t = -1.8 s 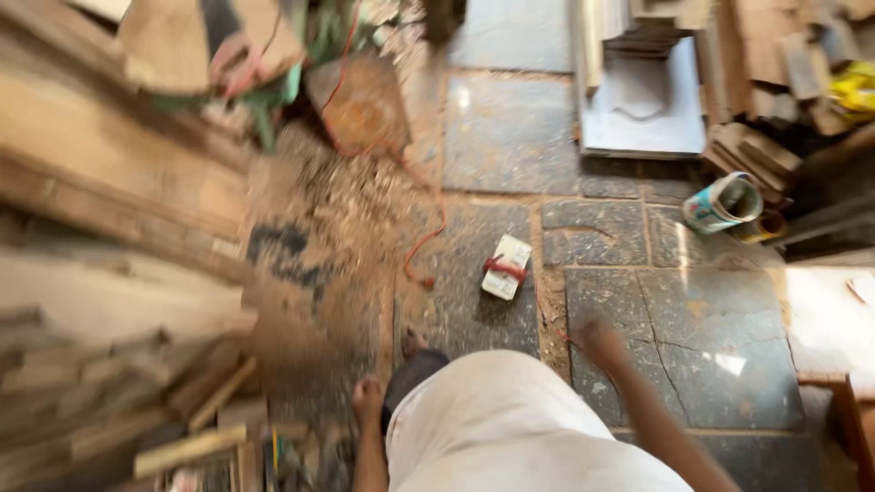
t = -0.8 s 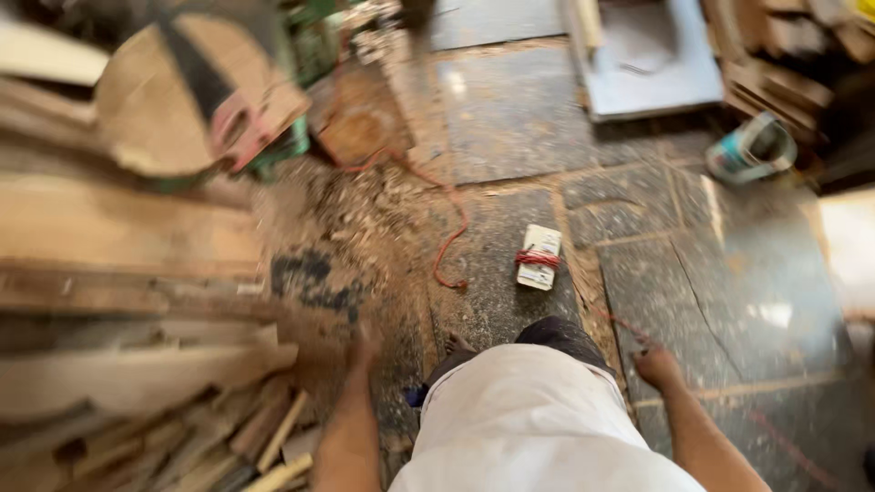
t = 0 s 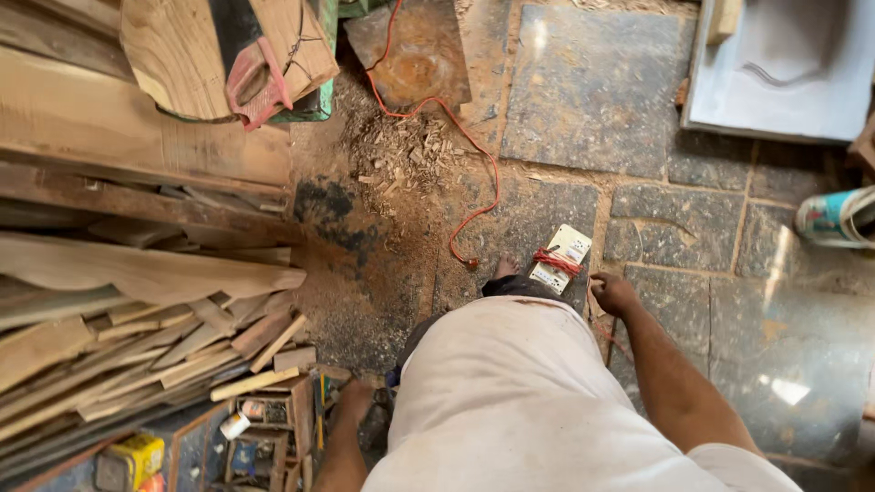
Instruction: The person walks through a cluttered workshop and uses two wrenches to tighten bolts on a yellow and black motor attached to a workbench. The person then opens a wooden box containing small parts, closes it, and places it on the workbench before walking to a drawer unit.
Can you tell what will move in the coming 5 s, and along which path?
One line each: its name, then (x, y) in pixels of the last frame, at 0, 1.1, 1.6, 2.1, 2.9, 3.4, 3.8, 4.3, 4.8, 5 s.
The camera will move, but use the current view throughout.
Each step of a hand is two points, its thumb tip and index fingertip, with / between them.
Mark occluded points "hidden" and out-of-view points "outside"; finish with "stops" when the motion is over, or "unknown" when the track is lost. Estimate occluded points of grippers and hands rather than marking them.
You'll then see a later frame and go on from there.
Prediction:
left hand: (381, 374)/(377, 379) (414, 230)/(411, 229) outside outside outside outside outside outside outside outside
right hand: (581, 282)/(581, 269) (523, 177)/(516, 171) (545, 10)/(541, 7) outside outside outside outside outside outside outside

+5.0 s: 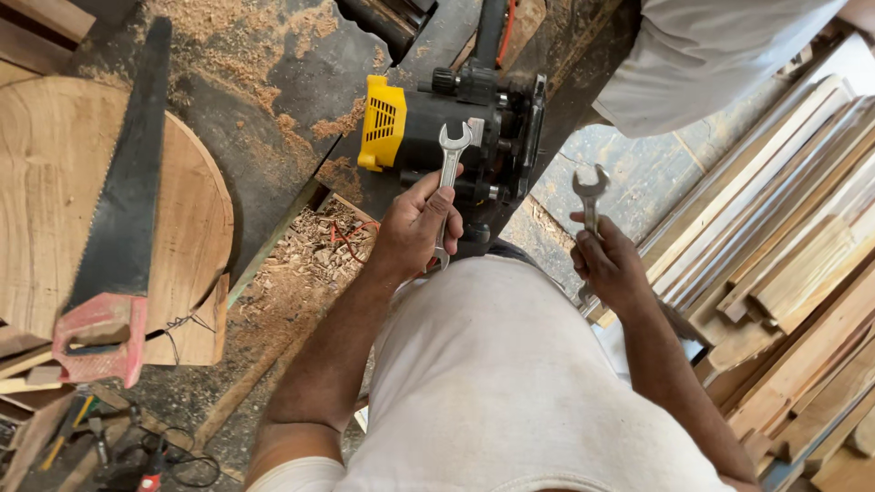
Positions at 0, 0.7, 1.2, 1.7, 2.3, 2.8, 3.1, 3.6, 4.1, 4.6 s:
smaller silver wrench: (447, 189) (430, 146) (476, 140) (474, 185) (479, 177) (470, 186) (451, 187) (447, 208) stops
larger wrench with yellowish shank: (589, 225) (579, 232) (574, 238) (568, 236) (556, 246) (568, 241) (574, 227) (585, 255) (595, 281) (557, 254)
left hand: (448, 188)/(459, 170) (438, 147)/(446, 132) (489, 139)/(491, 130) (481, 177)/(478, 170) (486, 185)/(486, 179) (475, 201)/(469, 200) (454, 196)/(440, 186) (452, 232)/(424, 207) (556, 250)/(556, 248) (497, 224)/(478, 208)
right hand: (583, 233)/(571, 222) (570, 241)/(559, 228) (564, 246)/(558, 233) (561, 245)/(553, 237) (551, 248)/(552, 251) (571, 251)/(558, 239) (585, 251)/(573, 228) (594, 257)/(579, 253) (628, 275)/(588, 264) (580, 277)/(556, 264)

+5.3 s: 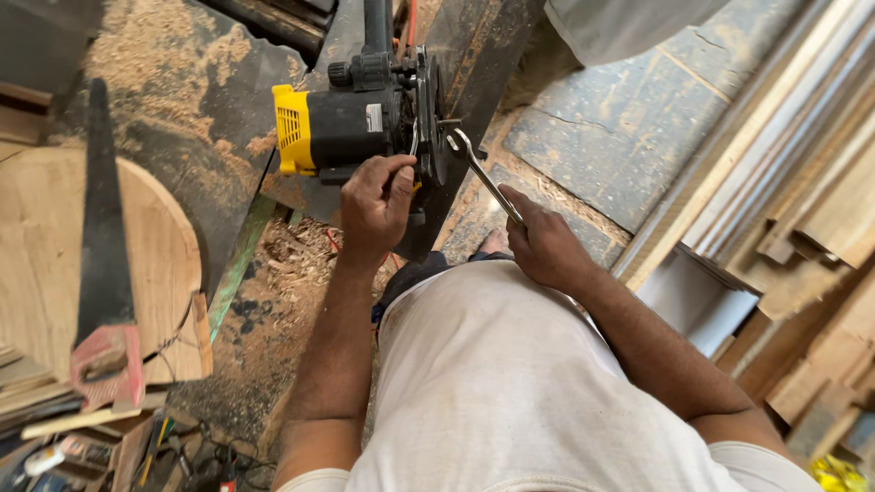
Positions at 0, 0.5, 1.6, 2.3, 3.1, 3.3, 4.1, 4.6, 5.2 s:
smaller silver wrench: (414, 144) (420, 151) (401, 178) (398, 189) hidden hidden (389, 191) (405, 186) (409, 189)
larger wrench with yellowish shank: (489, 184) (469, 179) (431, 174) (435, 177) (457, 174) (459, 165) (439, 170) (462, 183) (461, 166)
left hand: (409, 167)/(409, 159) (422, 189)/(435, 181) (399, 190)/(413, 183) (413, 188)/(431, 171) (434, 189)/(460, 163) (436, 169)/(454, 154) (398, 171)/(444, 147) (406, 168)/(450, 146) (399, 177)/(442, 143)
right hand: (514, 227)/(506, 187) (493, 234)/(494, 193) (437, 234)/(448, 185) (428, 229)/(460, 187) (466, 196)/(470, 194) (466, 182)/(473, 192) (436, 188)/(452, 188) (567, 270)/(574, 212) (498, 142)/(497, 150)

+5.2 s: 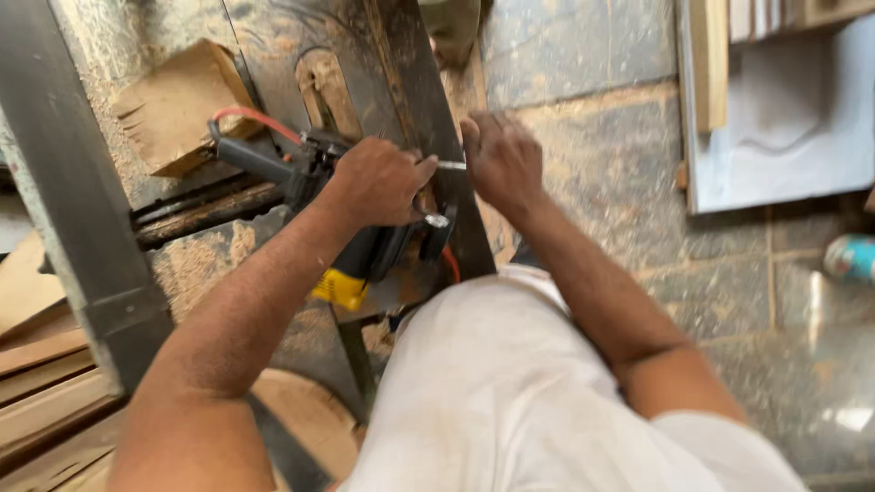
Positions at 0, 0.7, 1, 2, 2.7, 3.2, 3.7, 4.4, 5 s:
yellow and black router motor: (353, 219) (343, 228) (340, 227) (331, 209) (325, 221) (333, 216) (328, 215) (330, 217) (316, 233)
smaller silver wrench: (429, 216) (393, 223) (390, 228) (375, 214) (386, 207) (388, 208) (417, 197) (424, 198) (417, 220)
larger wrench with yellowish shank: (451, 165) (439, 159) (432, 166) (377, 160) (375, 152) (445, 134) (390, 147) (419, 144) (441, 159)
left hand: (414, 214)/(424, 160) (388, 208)/(398, 172) (390, 213)/(394, 182) (387, 193)/(297, 170) (390, 173)/(304, 180) (407, 178)/(328, 162) (426, 160)/(344, 146) (440, 161)/(356, 148) (437, 185)/(358, 177)
right hand: (461, 122)/(469, 126) (471, 130)/(469, 116) (453, 132)/(448, 120) (414, 176)/(407, 161) (415, 168)/(391, 138) (485, 140)/(464, 125) (449, 124)/(439, 118) (461, 129)/(442, 118) (481, 154)/(459, 142)

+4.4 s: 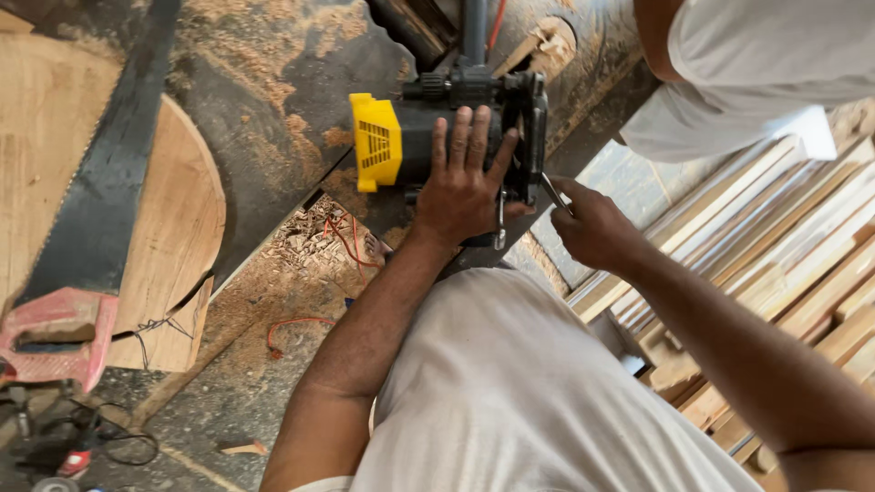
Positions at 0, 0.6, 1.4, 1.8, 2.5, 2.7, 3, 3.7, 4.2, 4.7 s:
yellow and black router motor: (448, 141) (441, 140) (442, 148) (431, 138) (442, 161) (442, 161) (442, 161) (424, 115) (372, 112) (293, 92)
smaller silver wrench: (500, 216) (488, 228) (455, 212) (457, 187) (460, 228) (446, 257) (528, 185) (616, 229) (583, 244) (585, 217)
larger wrench with yellowish shank: (555, 194) (524, 208) (568, 117) stops
small metal router bit: hidden hidden (478, 144) (489, 127) (585, 130) (559, 160) hidden hidden hidden hidden
left hand: (533, 211)/(510, 129) (519, 222)/(490, 146) (485, 208)/(462, 135) (483, 188)/(463, 126) (478, 228)/(469, 208) (443, 256)/(445, 239) (563, 187)/(545, 191) (523, 114)/(489, 52) (413, 67)/(356, 7) outside
right hand: (560, 212)/(549, 185) (521, 225)/(521, 201) (502, 153)/(507, 128) (502, 114)/(490, 118) (612, 117)/(591, 127) (577, 131)/(564, 147) (530, 191)/(515, 203) (599, 232)/(595, 235) (569, 242)/(561, 240) (572, 227)/(563, 224)

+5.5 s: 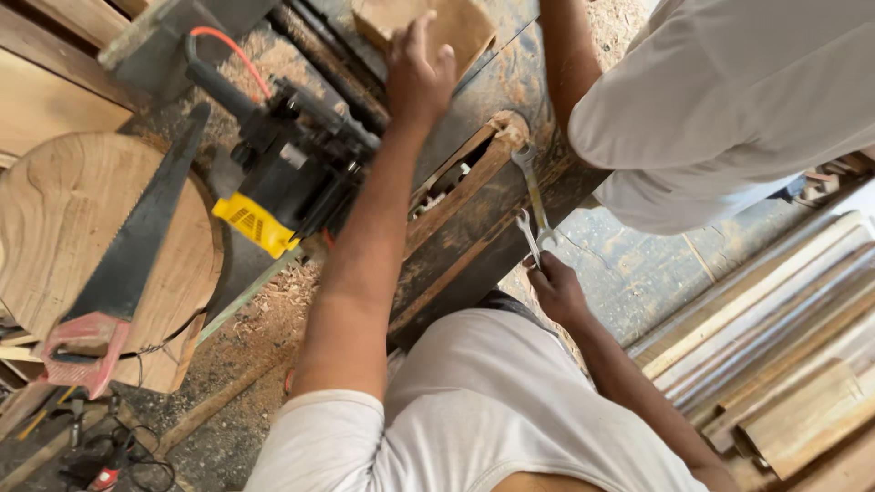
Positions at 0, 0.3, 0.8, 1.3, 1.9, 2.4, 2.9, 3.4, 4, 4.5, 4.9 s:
smaller silver wrench: (530, 243) (537, 201) (562, 142) (559, 159) (561, 177) (551, 215) (570, 247) (571, 263) (549, 166) stops
wooden box of router bits: (431, 34) (423, 32) (432, 73) (452, 137) (475, 194) (482, 194) (488, 196) (485, 202) (479, 195) (460, 180) (463, 180)
small metal router bit: hidden hidden hidden hidden hidden hidden hidden hidden hidden (554, 163) (512, 168)
left hand: (441, 41)/(430, 10) outside (433, 22)/outside (437, 144)/(393, 122) (461, 256)/(443, 239) (486, 261)/(472, 190) (485, 243)/(463, 184) (410, 176)/(422, 166) (366, 198)/(379, 167) (365, 183)/(347, 160) (425, 158)/(360, 157)
right hand: (533, 271)/(530, 268) (522, 221)/(537, 210) (548, 165)/(558, 142) (533, 178)/(527, 163) (538, 188)/(529, 181) (515, 235)/(549, 195) (537, 255)/(556, 234) (572, 250)/(561, 268) (553, 156)/(544, 138) (560, 167)/(542, 156) (522, 177)/(517, 166)

